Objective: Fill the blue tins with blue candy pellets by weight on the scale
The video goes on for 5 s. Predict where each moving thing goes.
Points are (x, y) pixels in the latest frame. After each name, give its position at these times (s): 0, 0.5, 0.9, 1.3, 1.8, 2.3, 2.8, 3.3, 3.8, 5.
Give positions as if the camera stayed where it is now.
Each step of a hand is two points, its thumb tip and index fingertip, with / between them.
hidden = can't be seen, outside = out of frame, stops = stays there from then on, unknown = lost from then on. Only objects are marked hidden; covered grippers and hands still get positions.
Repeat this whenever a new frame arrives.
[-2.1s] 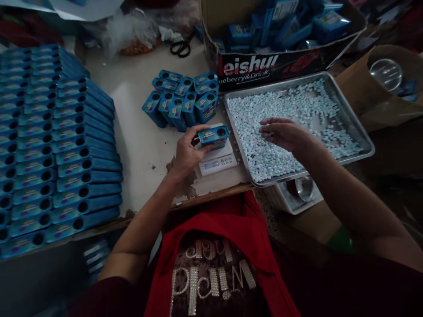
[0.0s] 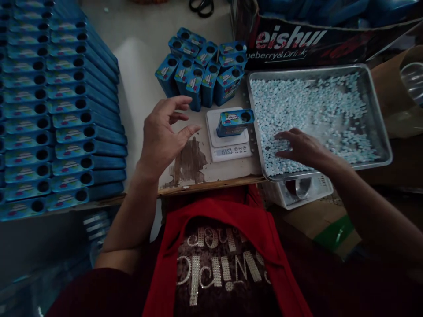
blue candy tin: (235, 122) (235, 123) (272, 116) (279, 107) (264, 101) (236, 119) (233, 120) (233, 120) (238, 118) (77, 8)
blue candy tin: (229, 84) (229, 84) (229, 84) (229, 84) (229, 84) (229, 84) (229, 84) (229, 84) (229, 84) (231, 114)
left hand: (204, 127)/(192, 103) (238, 130)/(230, 109) (257, 114)/(273, 107) (257, 110)/(279, 105) (257, 111)/(253, 92) (231, 128)/(216, 100) (192, 101)/(175, 85) (224, 106)/(206, 84) (231, 120)/(235, 105) (101, 13)/outside
right hand: (276, 151)/(274, 139) (266, 136)/(269, 133) (284, 107)/(281, 112) (283, 105)/(277, 111) (275, 122)/(277, 112) (249, 95)/(256, 107) (239, 93)/(250, 101) (238, 95)/(250, 103) (257, 74)/(255, 73) (249, 103)/(250, 115)

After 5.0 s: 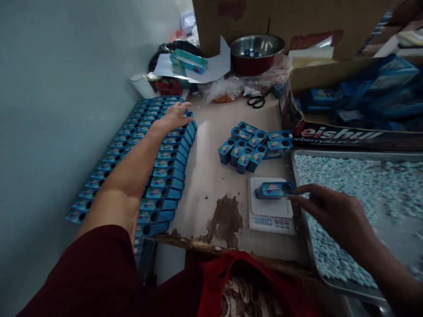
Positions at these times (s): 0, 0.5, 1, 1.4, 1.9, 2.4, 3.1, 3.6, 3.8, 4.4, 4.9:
blue candy tin: (274, 190) (275, 193) (275, 193) (275, 193) (276, 188) (329, 197) (322, 197) (295, 188) (271, 189) stops
handful of blue candy pellets: hidden hidden (365, 224) (335, 205) (323, 179) hidden hidden (323, 205) (335, 211) (345, 199) hidden
left hand: (197, 116)/(193, 107) (209, 238)/(221, 226) (230, 215)/(232, 201) (245, 203)/(247, 180) (267, 195)/(268, 181) (318, 187)/(331, 192) (302, 182)/(318, 183) (291, 190)/(282, 176) (273, 198)/(259, 180) (225, 196)/(219, 183) (214, 198)/(206, 182)
right hand: (294, 191)/(294, 193) (315, 219)/(310, 208) (365, 205)/(371, 221) (313, 208)/(319, 205) (305, 185)/(305, 184) (342, 191)/(334, 193) (333, 192)/(332, 191) (322, 196)/(326, 190) (331, 199)/(333, 198) (328, 180)/(332, 186) (297, 182)/(300, 172)

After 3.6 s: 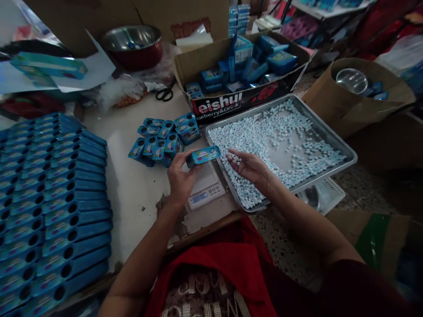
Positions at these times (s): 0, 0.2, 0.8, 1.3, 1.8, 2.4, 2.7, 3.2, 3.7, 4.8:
blue candy tin: (204, 157) (192, 167) (194, 168) (194, 168) (196, 165) (202, 167) (199, 165) (199, 163) (195, 164) (192, 171)
handful of blue candy pellets: (234, 159) (242, 159) (226, 148) hidden hidden hidden hidden hidden hidden hidden
left hand: (204, 160)/(196, 152) (196, 173)/(184, 165) (150, 196)/(138, 187) (135, 204)/(120, 194) (201, 171)/(194, 160) (196, 171)/(203, 161) (193, 169)/(203, 160) (194, 166)/(201, 156) (200, 166)/(193, 159) (198, 178)/(186, 163)
right hand: (232, 153)/(231, 148) (238, 152)/(236, 151) (215, 139)/(214, 143) (201, 152)/(200, 142) (218, 154)/(219, 151) (216, 163)/(213, 159) (215, 164)/(211, 157) (212, 161)/(209, 153) (205, 160)/(212, 159) (244, 168)/(239, 161)

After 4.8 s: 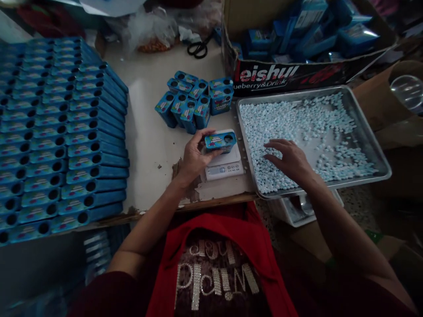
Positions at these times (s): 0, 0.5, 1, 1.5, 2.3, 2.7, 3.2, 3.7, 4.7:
blue candy tin: (220, 142) (222, 142) (222, 142) (115, 45) (113, 70) hidden hidden hidden hidden
blue candy tin: (202, 111) (202, 111) (202, 111) (202, 111) (212, 115) (224, 137) (223, 135) (223, 135) (241, 129)
left hand: (223, 150)/(214, 131) (193, 148)/(182, 134) (212, 152)/(199, 129) (122, 69)/(93, 6) (136, 77)/(114, 62) (122, 64)/(104, 44) (184, 112)/(156, 71) (193, 153)/(194, 129) (239, 140)/(239, 124)
right hand: (267, 154)/(264, 146) (265, 159)/(263, 159) (266, 153)/(267, 154) (219, 116)/(211, 114) (220, 115)/(222, 118) (236, 136)/(238, 132) (253, 142)/(248, 133) (276, 142)/(280, 141) (257, 119)/(264, 114)

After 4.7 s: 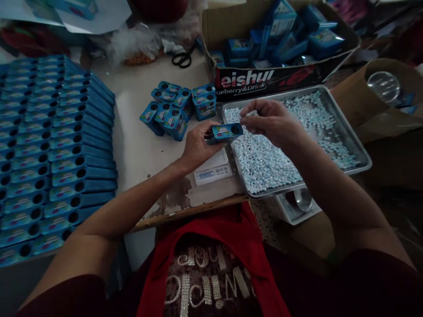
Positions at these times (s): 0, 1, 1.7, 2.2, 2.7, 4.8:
blue candy tin: (225, 133) (243, 135) (240, 132) (215, 130) (240, 139) (207, 144)
left hand: (224, 144)/(222, 129) (242, 146)/(242, 131) (237, 143)/(236, 127) (223, 145)/(211, 129) (240, 151)/(234, 137) (230, 144)/(227, 131)
right hand: (235, 123)/(242, 118) (254, 135)/(252, 132) (266, 126)/(265, 122) (255, 163)/(252, 141) (272, 125)/(273, 136) (258, 140)/(263, 141)

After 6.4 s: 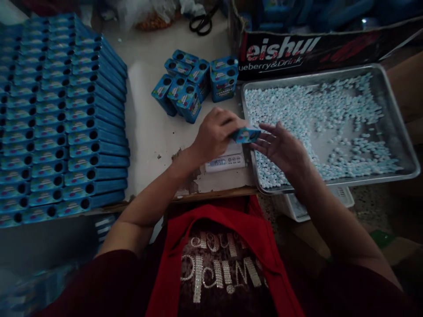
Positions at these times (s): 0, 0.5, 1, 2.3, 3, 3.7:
blue candy tin: (245, 135) (252, 125) (222, 132) (246, 136) (230, 124) outside
left hand: (239, 134)/(245, 127) (240, 129)/(247, 116) (226, 148)/(213, 117) (233, 134)/(246, 127) (231, 131)/(234, 118) outside
right hand: (272, 115)/(261, 126) (269, 125)/(265, 127) (266, 132)/(265, 129) (267, 119)/(254, 129) (240, 113)/(254, 123) (198, 99)/(199, 101)

